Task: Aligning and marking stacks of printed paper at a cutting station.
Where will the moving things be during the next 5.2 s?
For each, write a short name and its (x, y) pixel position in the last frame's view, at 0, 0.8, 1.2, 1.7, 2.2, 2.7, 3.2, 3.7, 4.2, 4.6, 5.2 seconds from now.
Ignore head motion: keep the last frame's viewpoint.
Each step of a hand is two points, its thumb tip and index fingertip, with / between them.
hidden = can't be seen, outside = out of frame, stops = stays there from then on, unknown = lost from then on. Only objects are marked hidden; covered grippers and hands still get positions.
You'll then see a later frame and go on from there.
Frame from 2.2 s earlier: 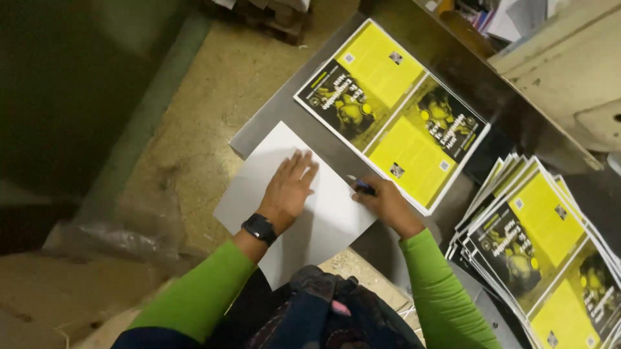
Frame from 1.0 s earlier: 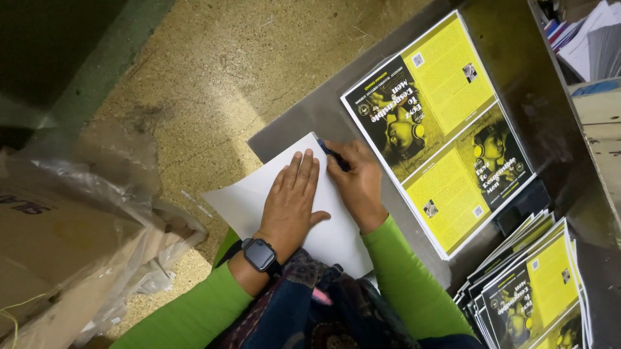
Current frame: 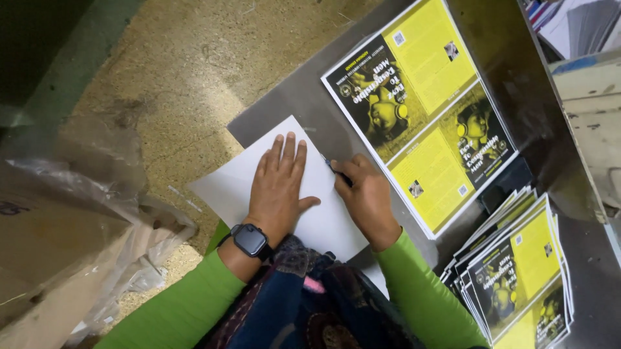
blue utility knife: (341, 174) (318, 141) (318, 146) (339, 177) (361, 209) (383, 240) (395, 248) (310, 123) (333, 164) (403, 276) outside
yellow and black printed sheet with white back: (283, 197) (278, 198) (277, 198) (279, 198) (280, 197) (287, 195) (288, 208) (282, 207) (293, 223) (315, 212) outside
left hand: (320, 202)/(303, 143) (321, 203)/(302, 146) (320, 203)/(302, 146) (320, 203)/(302, 147) (330, 210)/(307, 144) (333, 212)/(304, 143) (297, 177)/(286, 138) (263, 171)/(234, 141) (278, 147)/(273, 146) (263, 129)/(259, 127) unknown
right hand: (337, 178)/(333, 169) (311, 147)/(309, 135) (314, 151)/(310, 140) (333, 179)/(331, 172) (355, 209)/(353, 202) (378, 242)/(374, 233) (387, 248)/(385, 234) (289, 134)/(294, 123) (308, 173)/(311, 167) (386, 283)/(389, 279) outside

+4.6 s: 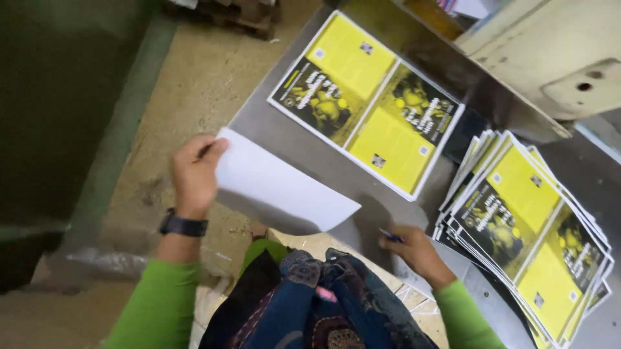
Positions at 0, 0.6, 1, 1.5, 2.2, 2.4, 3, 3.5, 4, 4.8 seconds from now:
blue utility knife: (392, 237) (498, 328) (436, 292) (447, 244) outside outside (556, 206) (427, 191) (444, 195) (445, 190)
yellow and black printed sheet with white back: (277, 186) (372, 264) outside (462, 266) (532, 234) (582, 285) (525, 255) (534, 243) stops
yellow and black printed sheet with white back: (368, 105) (368, 105) (368, 105) (368, 105) (368, 105) (368, 105) (368, 105) (368, 105) (368, 94) (358, 123)
right hand: (377, 247)/(382, 244) (488, 321)/(472, 304) (425, 286)/(401, 272) (427, 228)/(430, 229) outside outside (558, 211)/(563, 200) (421, 190)/(418, 182) (434, 185)/(426, 186) (422, 189)/(430, 187)

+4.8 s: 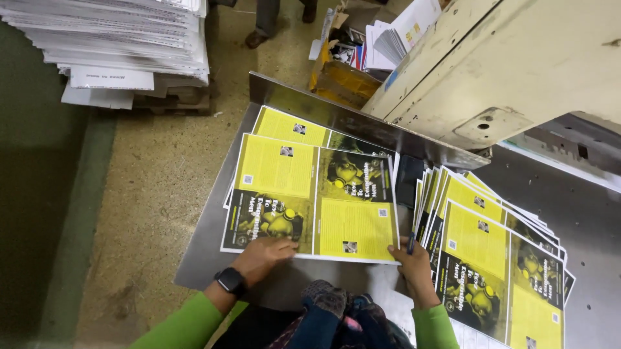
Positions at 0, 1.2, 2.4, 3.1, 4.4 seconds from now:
blue utility knife: (411, 243) (354, 299) (311, 251) (223, 227) (253, 244)
yellow and black printed sheet with white back: (315, 200) outside (256, 312) (247, 296) (247, 293)
left hand: (286, 252)/(292, 252) outside (266, 285)/(226, 249) (262, 283)/(223, 245) (265, 282)/(227, 243)
right hand: (391, 248)/(397, 242) (353, 290)/(319, 292) (310, 262)/(303, 241) (222, 234)/(213, 224) (254, 251)/(249, 242)

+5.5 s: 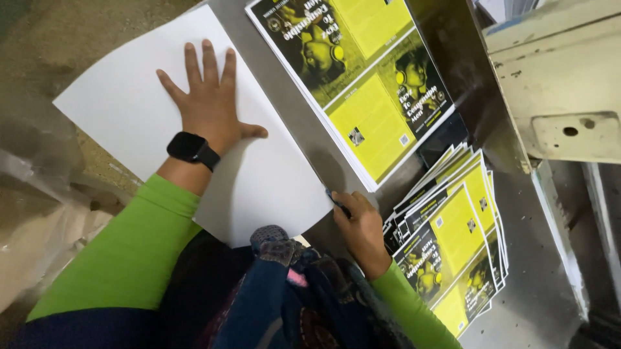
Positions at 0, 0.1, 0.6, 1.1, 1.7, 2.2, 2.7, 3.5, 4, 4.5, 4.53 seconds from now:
blue utility knife: (341, 205) (343, 210) (351, 228) (294, 105) (239, 59) (264, 170) (189, 118) (247, 108) (465, 130) (517, 188) (515, 187)
yellow and black printed sheet with white back: (204, 136) (205, 136) (208, 142) (204, 156) (171, 160) outside outside (9, 122) (360, 29) (469, 96) (470, 96)
left hand: (268, 136)/(228, 48) (267, 135)/(227, 47) (250, 116)/(222, 53) (177, 65)/(152, 45) (105, 42)/(104, 43) unknown
right hand: (337, 209)/(335, 194) (340, 215)/(339, 201) (348, 230)/(346, 214) (273, 112)/(280, 97) (208, 75)/(217, 69) (247, 179)/(247, 175) (120, 125)/(131, 116) (194, 122)/(205, 88) (445, 98)/(459, 101) (513, 159)/(517, 175) (513, 160)/(517, 177)

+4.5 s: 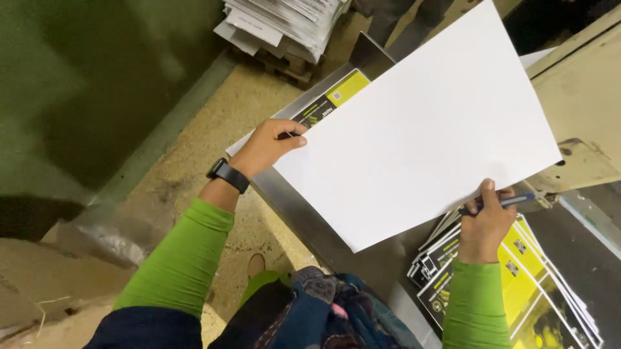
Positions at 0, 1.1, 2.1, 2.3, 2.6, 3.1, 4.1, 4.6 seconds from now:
blue utility knife: (502, 202) (445, 214) (475, 255) (499, 269) (518, 276) (539, 324) outside outside
yellow and black printed sheet with white back: (422, 136) (343, 188) (390, 193) (411, 195) (435, 195) (457, 218) (542, 315) (493, 325)
left hand: (305, 138)/(308, 132) (260, 227)/(273, 220) (267, 217)/(266, 200) (280, 213)/(285, 199) (284, 211)/(294, 198) (355, 240)/(335, 217) (457, 198)/(503, 172) (342, 182)/(356, 169)
right hand: (490, 180)/(499, 193) (417, 219)/(414, 208) (446, 247)/(450, 244) (469, 256)/(484, 250) (484, 264)/(495, 257) (508, 301)/(517, 297) outside outside

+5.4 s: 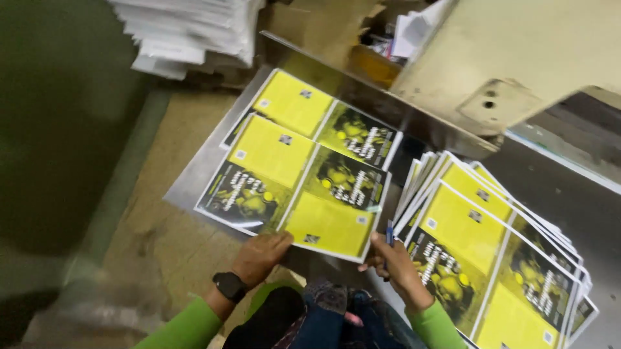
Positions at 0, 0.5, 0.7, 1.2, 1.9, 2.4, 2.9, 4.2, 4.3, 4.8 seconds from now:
blue utility knife: (390, 238) (376, 239) (374, 238) (384, 215) (394, 213) (412, 230) (375, 220) (219, 189) (209, 187) (209, 174)
yellow and black printed sheet with white back: (298, 189) (309, 179) (303, 178) (309, 157) (296, 170) (284, 177) hidden (262, 244) (263, 243) (272, 239)
left hand: (279, 244)/(291, 236) (173, 248)/(175, 227) (151, 243)/(151, 225) (158, 233)/(161, 223) (197, 197)/(195, 191) (203, 200)/(201, 184) unknown
right hand: (371, 238)/(379, 253) (352, 242)/(371, 249) (349, 242)/(369, 249) (360, 220)/(373, 221) (370, 211)/(376, 210) (383, 228)/(390, 231) (379, 193)/(356, 199) (222, 184)/(217, 176) (212, 181)/(210, 175) (216, 185)/(218, 178)

